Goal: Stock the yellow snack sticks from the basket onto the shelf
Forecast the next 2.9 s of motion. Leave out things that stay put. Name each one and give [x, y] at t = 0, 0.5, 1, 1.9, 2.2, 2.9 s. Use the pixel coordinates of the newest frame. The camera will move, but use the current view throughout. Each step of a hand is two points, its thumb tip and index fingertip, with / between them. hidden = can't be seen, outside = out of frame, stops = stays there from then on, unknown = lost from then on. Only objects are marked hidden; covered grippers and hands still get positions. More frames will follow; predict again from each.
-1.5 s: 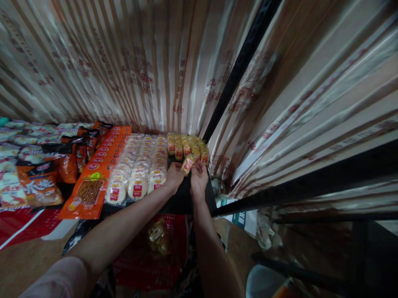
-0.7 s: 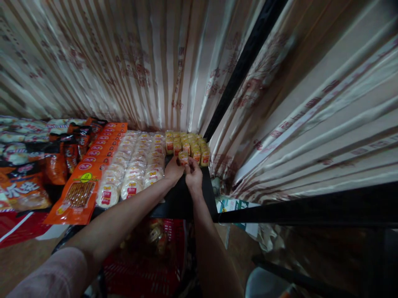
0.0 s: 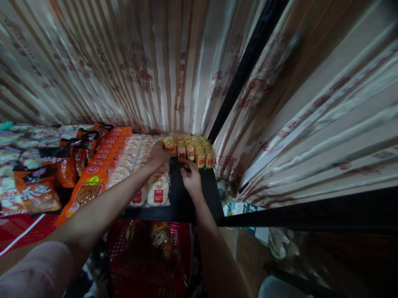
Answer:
left hand: [168, 151]/[166, 148] [170, 153]/[172, 140] [169, 152]/[174, 142] [170, 146]/[171, 144] [169, 148]/[169, 141] [176, 161]/[175, 163]

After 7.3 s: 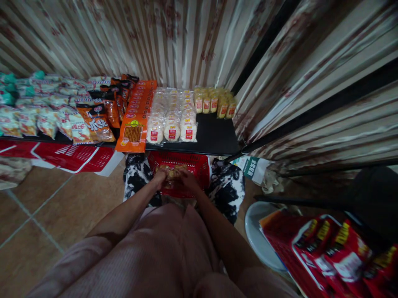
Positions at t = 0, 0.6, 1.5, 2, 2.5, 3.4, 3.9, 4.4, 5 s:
yellow snack packet with red label: [173, 174] [181, 169] [199, 160] [204, 153] [213, 139] [218, 104] [217, 107] stops
left hand: [172, 173]/[170, 172] [175, 169]/[176, 165] [198, 165]/[198, 163] [203, 147]/[202, 148] [211, 134]/[212, 134] [211, 109]/[214, 107] [215, 103]/[217, 101] unknown
right hand: [180, 174]/[177, 170] [188, 173]/[186, 164] [204, 151]/[201, 151] [212, 150]/[206, 154] [212, 144]/[212, 137] [217, 119]/[217, 114] [220, 121]/[223, 112] [218, 122]/[220, 113] [217, 123]/[217, 116]

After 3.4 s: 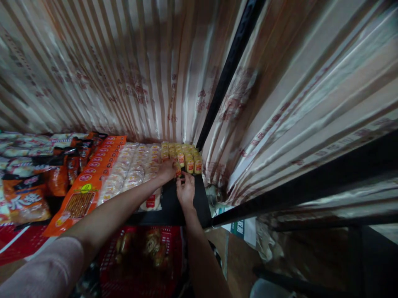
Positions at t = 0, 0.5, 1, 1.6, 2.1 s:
left hand: [173, 167]/[177, 164] [178, 160]/[181, 157] unknown

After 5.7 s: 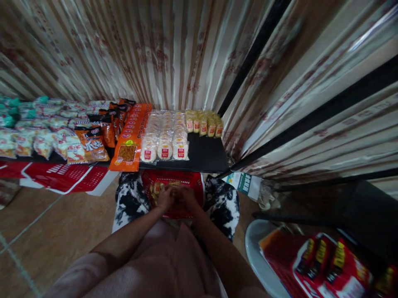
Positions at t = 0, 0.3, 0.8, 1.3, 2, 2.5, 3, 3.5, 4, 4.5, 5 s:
yellow snack packet with red label: [175, 188] [179, 189] [184, 187] [188, 189] [189, 182] [196, 171] [202, 161] [204, 150] [201, 140] [199, 132] [196, 130]
left hand: [171, 196]/[176, 189] [170, 195]/[176, 187] [174, 197]/[181, 190] [180, 194]/[184, 190] [185, 189]/[185, 186] [198, 178]/[193, 176] [197, 168]/[199, 165] [204, 158]/[203, 155] [203, 145]/[202, 143] [206, 140]/[209, 136] [202, 137]/[200, 134]
right hand: [179, 188]/[178, 189] [185, 187]/[184, 185] [192, 186]/[189, 183] [194, 185]/[190, 182] [196, 175]/[193, 175] [199, 175]/[199, 171] [206, 167]/[206, 163] [208, 156]/[207, 153] [205, 146]/[204, 142] [204, 142]/[202, 138] [204, 140]/[200, 135]

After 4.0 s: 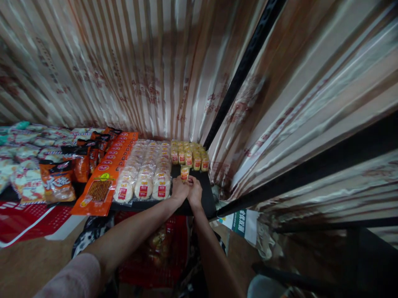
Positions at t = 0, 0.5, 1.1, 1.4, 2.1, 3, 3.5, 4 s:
yellow snack packet with red label: [185, 174] [183, 164] [181, 162] stops
left hand: [186, 182]/[185, 178] [188, 176]/[191, 171] [185, 171]/[183, 167] unknown
right hand: [188, 182]/[187, 177] [187, 177]/[185, 172] [187, 175]/[184, 168] [187, 174]/[184, 168] [187, 172]/[187, 164] [188, 173]/[186, 166] [190, 180]/[188, 172] [188, 216]/[185, 206]

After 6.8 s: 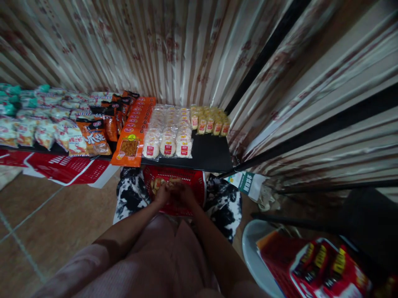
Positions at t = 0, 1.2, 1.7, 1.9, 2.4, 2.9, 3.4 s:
yellow snack packet with red label: [173, 185] [177, 187] [182, 186] [184, 184] [192, 174] [201, 165] [204, 150]
left hand: [169, 190]/[169, 190] [171, 190]/[169, 189] [176, 192]/[175, 189] [179, 190]/[178, 188] [187, 180]/[185, 179] [192, 173]/[193, 167] [202, 162]/[203, 154]
right hand: [177, 189]/[174, 185] [183, 182]/[182, 181] [187, 177]/[185, 178] [190, 174]/[186, 175] [195, 173]/[193, 170] [204, 166]/[204, 161] [206, 154]/[206, 148]

